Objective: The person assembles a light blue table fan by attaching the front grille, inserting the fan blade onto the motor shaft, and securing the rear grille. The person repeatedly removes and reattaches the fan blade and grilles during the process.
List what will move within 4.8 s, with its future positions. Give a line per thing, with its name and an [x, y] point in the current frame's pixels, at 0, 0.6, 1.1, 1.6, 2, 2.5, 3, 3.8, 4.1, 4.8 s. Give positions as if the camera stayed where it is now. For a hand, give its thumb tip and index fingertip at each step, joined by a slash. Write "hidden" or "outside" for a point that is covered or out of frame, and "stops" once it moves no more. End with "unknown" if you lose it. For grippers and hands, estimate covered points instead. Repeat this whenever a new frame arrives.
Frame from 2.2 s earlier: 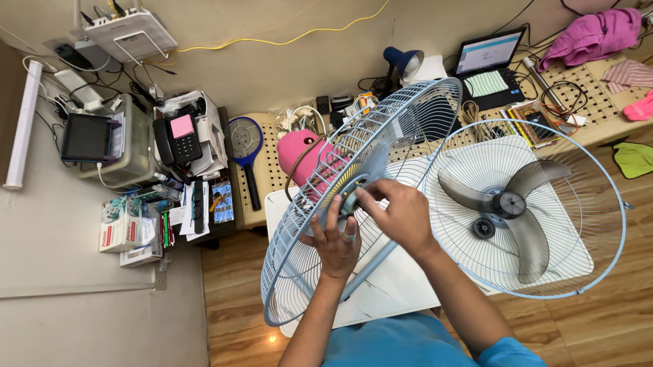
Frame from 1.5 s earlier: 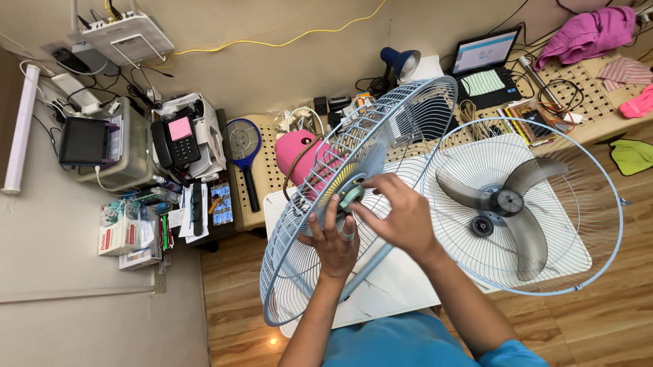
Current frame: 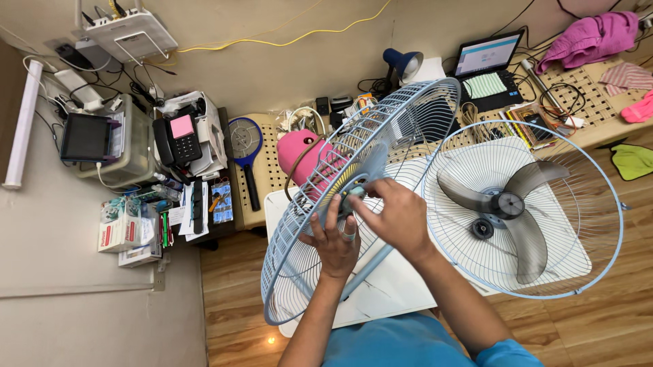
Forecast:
right hand: [352, 200]/[364, 191] [370, 190]/[369, 190] [350, 199]/[363, 189] [364, 196]/[362, 203] [349, 210]/[363, 184] [365, 184]/[362, 201] [350, 202]/[370, 192] [368, 185]/[365, 203] [359, 190]/[363, 196] [348, 201]/[369, 193]

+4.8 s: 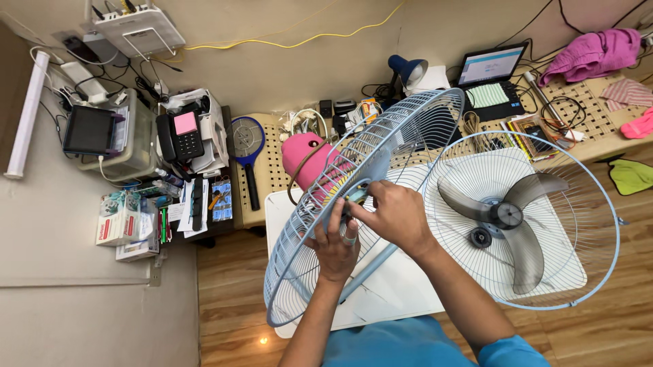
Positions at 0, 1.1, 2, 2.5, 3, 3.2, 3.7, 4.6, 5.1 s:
dark three-blade fan propeller: [506, 215] [506, 215] [506, 215] [506, 215] [506, 215] [506, 215] [510, 220] [522, 217] [417, 253]
left hand: [351, 220]/[354, 221] [350, 215]/[352, 218] [352, 216]/[354, 219] [351, 216]/[353, 219] [365, 239]/[367, 242] [393, 269]/[399, 258] [434, 277]/[440, 252] [419, 270]/[407, 240] [422, 284]/[385, 245]
right hand: [350, 206]/[372, 199] [366, 198]/[374, 198] [357, 198]/[377, 203] [361, 197]/[375, 205] [426, 201]/[427, 200] [481, 225]/[485, 221] [510, 245]/[538, 226] [514, 238]/[539, 222] [415, 269]/[429, 239]

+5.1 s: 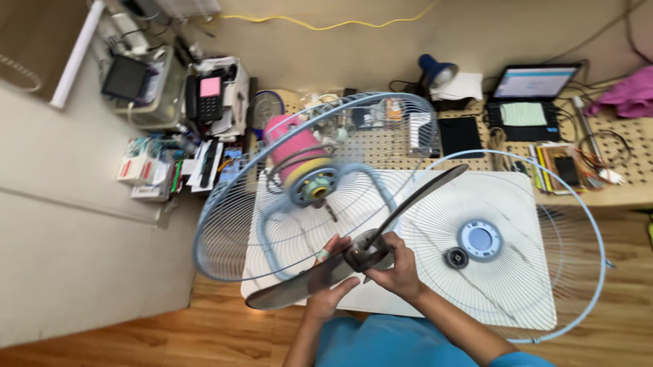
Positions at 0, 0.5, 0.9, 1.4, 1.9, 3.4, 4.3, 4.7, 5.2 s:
dark three-blade fan propeller: [368, 252] [345, 241] [340, 236] [336, 236] [335, 229] [327, 212] [321, 212] stops
black blade cap: [456, 258] [456, 258] [456, 258] [456, 258] [456, 258] [456, 258] [453, 265] [403, 269] [339, 254]
left hand: [359, 280]/[336, 236] [346, 263]/[328, 231] [341, 258]/[323, 227] [341, 255]/[323, 226] [338, 248]/[320, 220] [329, 232]/[308, 209] [383, 281]/[379, 257] [383, 276]/[381, 250] [331, 258]/[338, 235]
right hand: [360, 266]/[379, 241] [345, 257]/[359, 232] [340, 251]/[352, 226] [337, 252]/[348, 221] [348, 234]/[346, 210] [355, 222]/[356, 199] [450, 273]/[452, 258] [407, 284]/[401, 257] [340, 271]/[340, 246]

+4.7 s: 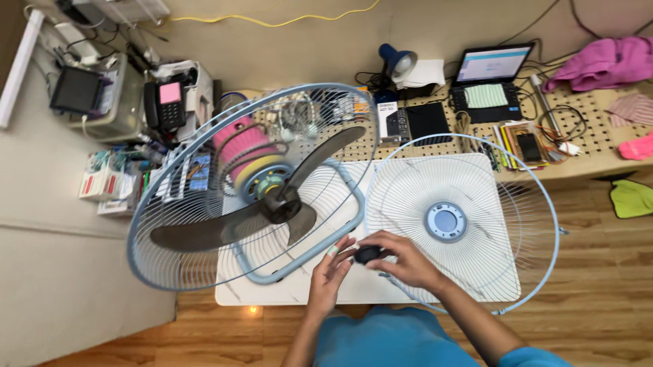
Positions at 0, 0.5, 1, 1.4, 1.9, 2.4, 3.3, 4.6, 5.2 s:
black blade cap: [367, 254] [289, 247] [263, 223] [255, 222] [251, 220] [247, 219] [252, 218] [243, 217] [245, 216]
left hand: [348, 262]/[345, 238] [294, 252]/[301, 229] [268, 253]/[270, 238] [253, 246]/[242, 213] [242, 237]/[248, 218] stops
right hand: [371, 267]/[362, 242] [302, 263]/[298, 238] [283, 236]/[292, 216] [280, 235]/[283, 221] [274, 234]/[283, 217] [275, 233]/[269, 224] [281, 234]/[274, 223] [272, 235]/[277, 226] [266, 244]/[260, 240]

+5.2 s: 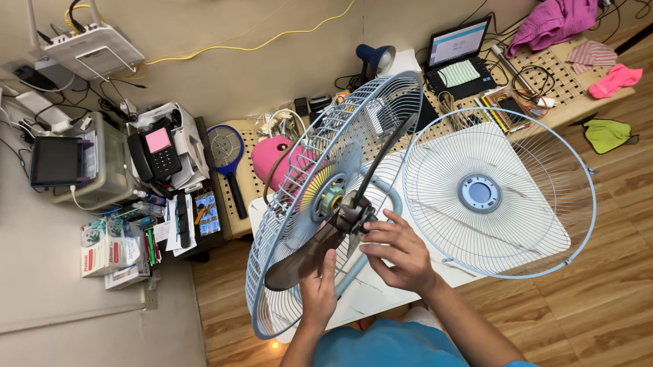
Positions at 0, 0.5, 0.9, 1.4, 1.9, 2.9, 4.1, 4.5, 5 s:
right hand: [366, 250]/[365, 247] [364, 238]/[374, 219] [366, 246]/[372, 238] [367, 241]/[371, 225] [373, 234]/[384, 218] [365, 237]/[377, 217] [365, 247]/[365, 243] [365, 235]/[377, 217] [363, 237]/[378, 216]

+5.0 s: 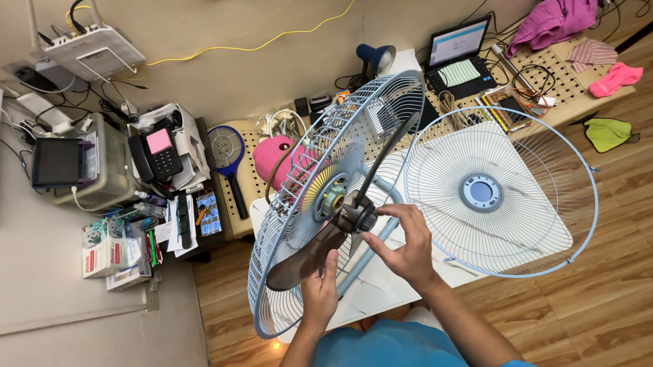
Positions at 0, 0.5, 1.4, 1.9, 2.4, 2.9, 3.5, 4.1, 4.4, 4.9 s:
light blue front grille: [481, 192] [481, 192] [481, 192] [481, 192] [491, 194] [494, 186] [551, 96] [601, 95] [585, 163] [554, 155]
left hand: [334, 252]/[330, 230] [334, 252]/[331, 231] [333, 253]/[327, 230] [368, 287]/[354, 267] [423, 227]/[405, 213] [429, 212]/[414, 191] [550, 116]/[536, 80] [480, 116]/[470, 100] [440, 149]/[440, 149] [433, 157]/[430, 143]
right hand: [365, 235]/[379, 214] [364, 234]/[376, 217] [367, 237]/[372, 222] [508, 184]/[517, 171] [596, 167]/[596, 167] [588, 180]/[580, 171] [597, 142]/[589, 127] [627, 127]/[642, 110] outside outside

